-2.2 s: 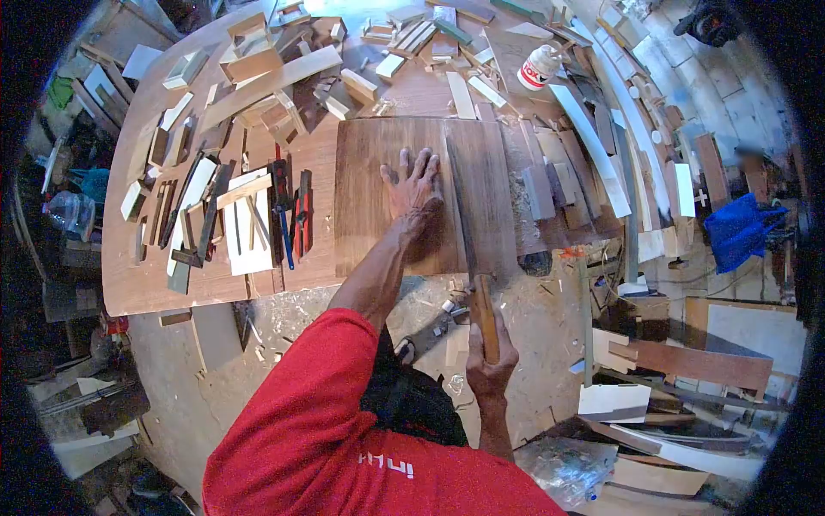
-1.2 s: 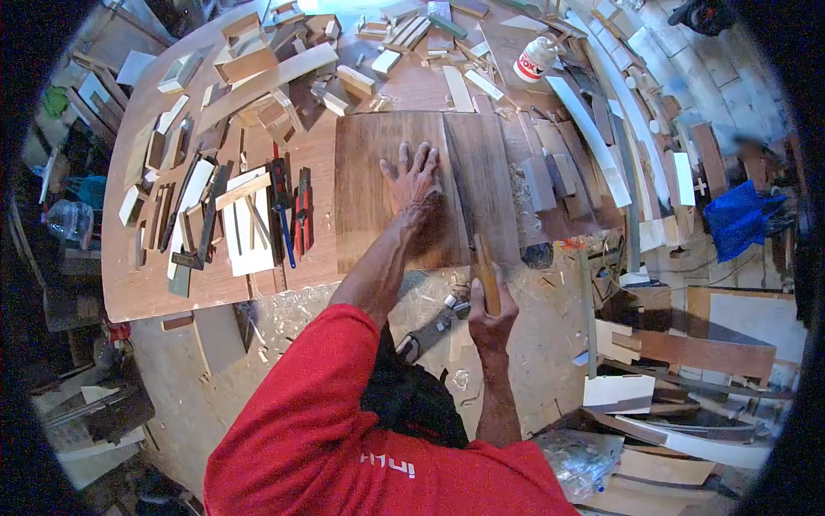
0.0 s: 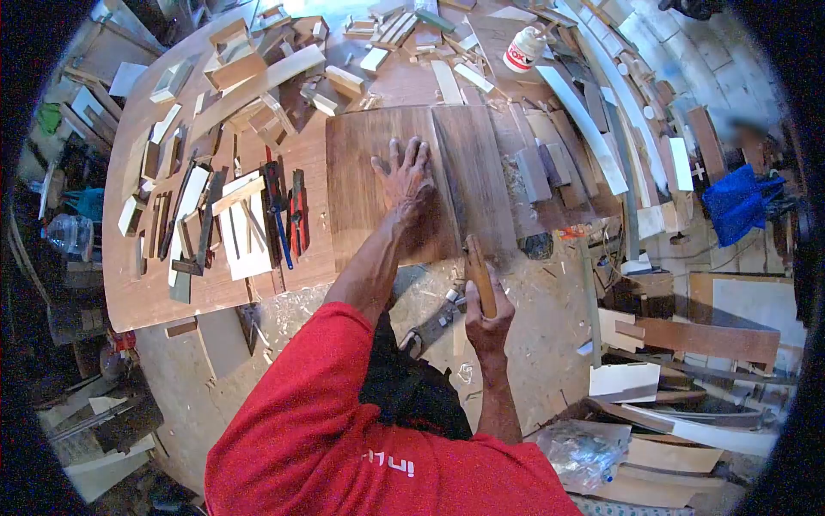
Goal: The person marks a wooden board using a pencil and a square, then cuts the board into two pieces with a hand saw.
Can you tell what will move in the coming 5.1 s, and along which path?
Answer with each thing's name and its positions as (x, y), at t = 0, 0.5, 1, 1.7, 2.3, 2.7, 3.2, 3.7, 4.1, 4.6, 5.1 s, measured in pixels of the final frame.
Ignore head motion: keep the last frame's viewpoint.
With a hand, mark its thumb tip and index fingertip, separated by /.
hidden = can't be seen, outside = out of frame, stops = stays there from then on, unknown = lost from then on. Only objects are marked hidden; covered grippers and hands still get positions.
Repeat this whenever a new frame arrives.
hand saw with wooden handle: (462, 217) (473, 212) (488, 206) (512, 198) (493, 198) (491, 196) (482, 194) stops
wide brown wooden board: (419, 184) (418, 185) (415, 185) (424, 175) (421, 175) (429, 177) (424, 168) stops
left hand: (429, 174)/(423, 145) (441, 249)/(437, 205) (442, 254)/(445, 224) (437, 228)/(448, 185) (442, 233)/(452, 210) (406, 216)/(395, 185) (353, 176)/(326, 174) (334, 159)/(322, 136) (328, 146)/(333, 116) (329, 154)/(318, 113) (310, 172)/(299, 127)
right hand: (473, 288)/(485, 270) (490, 270)/(496, 249) (504, 250)/(506, 228) (524, 206)/(523, 218) (510, 233)/(508, 222) (505, 246)/(509, 230) (502, 249)/(506, 234) (499, 255)/(506, 245) stops

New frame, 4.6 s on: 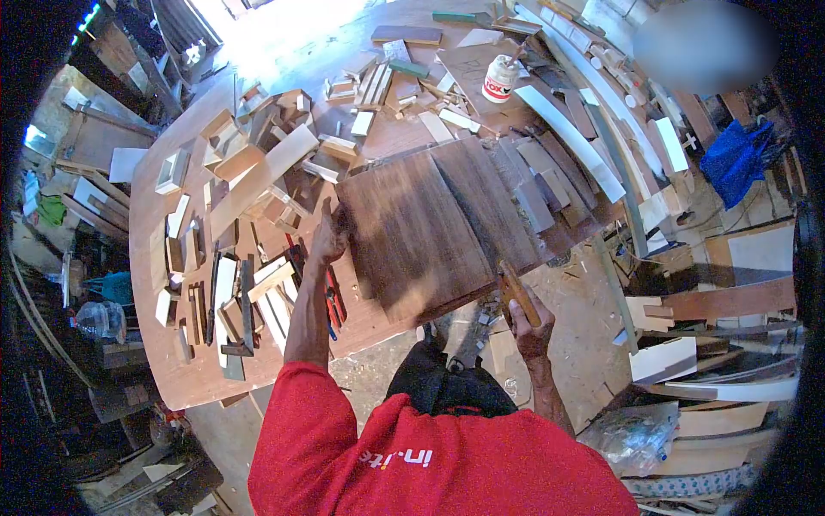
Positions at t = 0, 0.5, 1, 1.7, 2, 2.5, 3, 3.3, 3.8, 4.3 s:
hand saw with wooden handle: (490, 245) (489, 245) (489, 249) (509, 286) (510, 286) (502, 270) (506, 289) (498, 264) (498, 262) (512, 285)
left hand: (345, 231)/(325, 195) (332, 252)/(312, 214) (449, 249)/(436, 224) (456, 242)/(447, 223) (457, 241)/(445, 221) (461, 243)/(453, 222) (455, 243)/(447, 218) stops
right hand: (516, 301)/(518, 283) (514, 301)/(516, 288) (509, 306)/(517, 281) (532, 339)/(539, 317) (529, 342)/(536, 319) (521, 325)/(526, 307) (529, 347)/(531, 329) (518, 312)/(522, 293) (519, 321)/(520, 304) (538, 337)/(536, 319)

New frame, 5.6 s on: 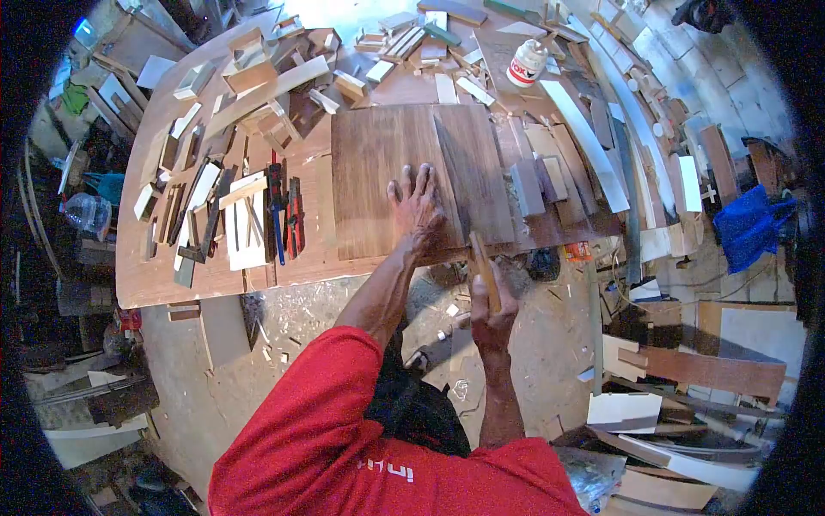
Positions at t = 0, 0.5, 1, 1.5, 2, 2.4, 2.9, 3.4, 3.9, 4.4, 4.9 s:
hand saw with wooden handle: (468, 219) (470, 230) (468, 239) (463, 216) (467, 248) (467, 235) (464, 235) (465, 237) (465, 238) (469, 243) (465, 232)
right hand: (481, 278)/(486, 265) (484, 291)/(487, 277) (485, 309)/(489, 292) (478, 279)/(484, 264) (484, 316)/(490, 296) (482, 295)/(486, 282) (476, 307)/(482, 292) (480, 297)/(484, 283) (477, 305)/(486, 287) (485, 311)/(489, 293) (478, 299)/(482, 285)

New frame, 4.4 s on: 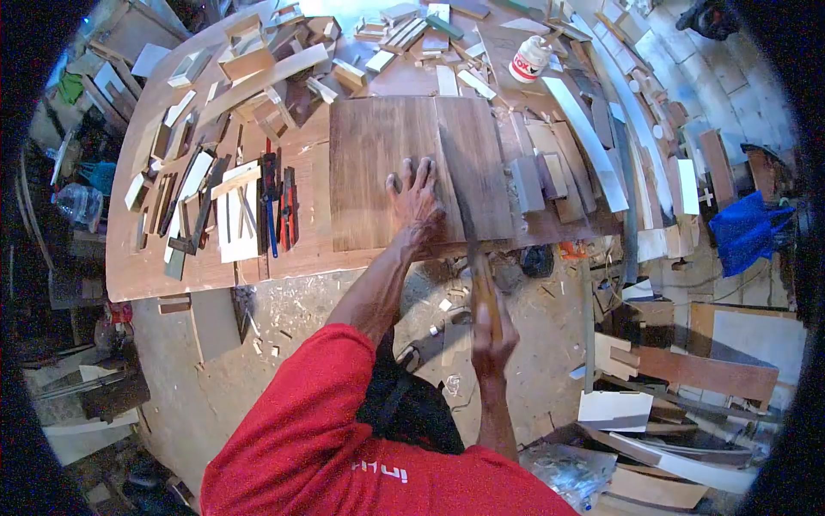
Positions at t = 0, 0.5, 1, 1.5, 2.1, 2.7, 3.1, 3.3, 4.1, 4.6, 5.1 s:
hand saw with wooden handle: (470, 239) (466, 227) (466, 246) (466, 232) (464, 227) (470, 249) (471, 236) (474, 262) (468, 245) (477, 263) (472, 271)
right hand: (485, 308)/(489, 290) (478, 296)/(482, 281) (480, 319)/(484, 301) (479, 299)/(482, 287) (476, 294)/(481, 279) (490, 311)/(493, 292) (484, 302)/(489, 287) (492, 338)/(497, 320) (483, 317)/(488, 301) (493, 336)/(493, 322) (487, 342)/(490, 329)

